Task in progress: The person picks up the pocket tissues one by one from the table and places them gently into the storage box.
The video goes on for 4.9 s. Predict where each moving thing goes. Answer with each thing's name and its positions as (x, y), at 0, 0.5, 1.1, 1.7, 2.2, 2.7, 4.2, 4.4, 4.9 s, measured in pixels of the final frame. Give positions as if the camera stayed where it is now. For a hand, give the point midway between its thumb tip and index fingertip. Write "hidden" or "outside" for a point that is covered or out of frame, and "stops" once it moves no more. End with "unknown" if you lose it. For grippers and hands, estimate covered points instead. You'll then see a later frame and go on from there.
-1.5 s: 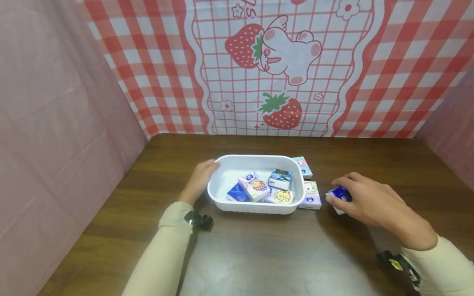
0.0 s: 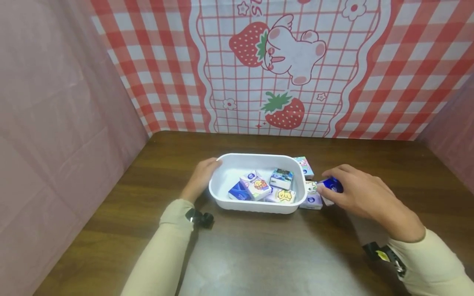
dark blue tissue pack: (330, 188) (329, 182) (318, 175) (307, 170) (296, 169) (290, 167) (267, 167) stops
right hand: (322, 184) (321, 177) (311, 171) (301, 167) (291, 165) (286, 162) (273, 167) (281, 167) (303, 167)

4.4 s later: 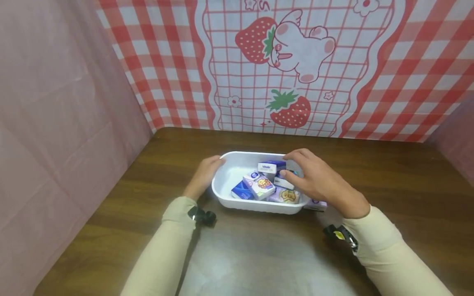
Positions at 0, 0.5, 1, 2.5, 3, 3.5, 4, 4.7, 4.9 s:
lavender cartoon tissue pack: (317, 203) (317, 203) (317, 203) (321, 192) (324, 193) (324, 194) (326, 188) (328, 185) (328, 184)
right hand: (286, 167) (308, 167) (316, 174) (310, 188) (311, 191) (311, 193) (315, 188) (318, 182) (320, 181)

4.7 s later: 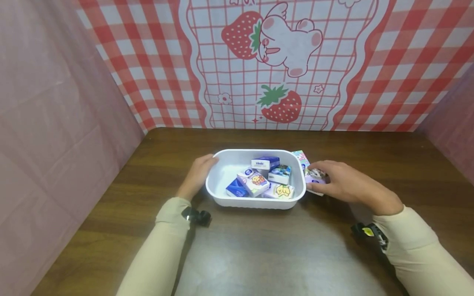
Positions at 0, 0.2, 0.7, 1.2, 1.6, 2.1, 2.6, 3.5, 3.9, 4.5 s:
lavender cartoon tissue pack: (316, 179) (316, 178) (317, 177) (317, 174) (318, 172) (319, 170) (319, 168) (315, 167) (308, 167) (294, 166)
right hand: (310, 177) (312, 176) (313, 174) (315, 172) (317, 169) (318, 166) (319, 165) (313, 165) (307, 165) (291, 166)

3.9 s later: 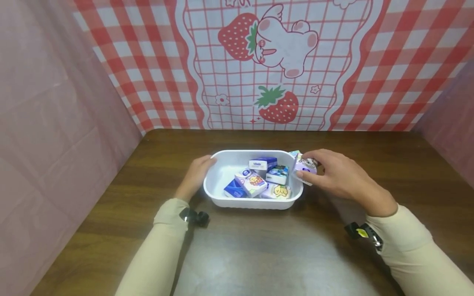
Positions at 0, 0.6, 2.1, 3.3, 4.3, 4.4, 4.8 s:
lavender cartoon tissue pack: (305, 167) (291, 166) (267, 171) (256, 175) stops
right hand: (304, 165) (288, 166) (264, 171) (251, 177) (253, 180) stops

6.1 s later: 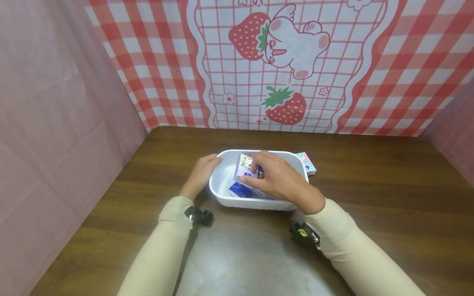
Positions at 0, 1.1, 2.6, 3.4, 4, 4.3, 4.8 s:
lavender cartoon tissue pack: (247, 169) (229, 174) stops
right hand: (251, 177) (260, 174) (302, 164) (312, 164) (312, 167) (310, 167) (308, 166)

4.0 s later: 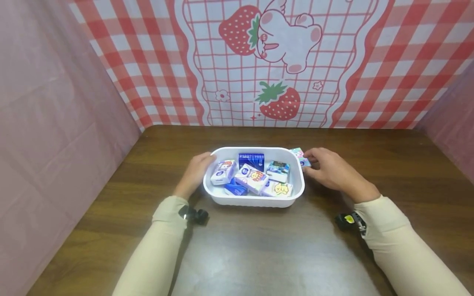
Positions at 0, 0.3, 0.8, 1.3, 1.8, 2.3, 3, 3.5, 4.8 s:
right hand: (307, 163) (305, 163) (302, 162) (304, 161) (304, 163) (305, 161) (306, 159) (305, 160) (314, 155)

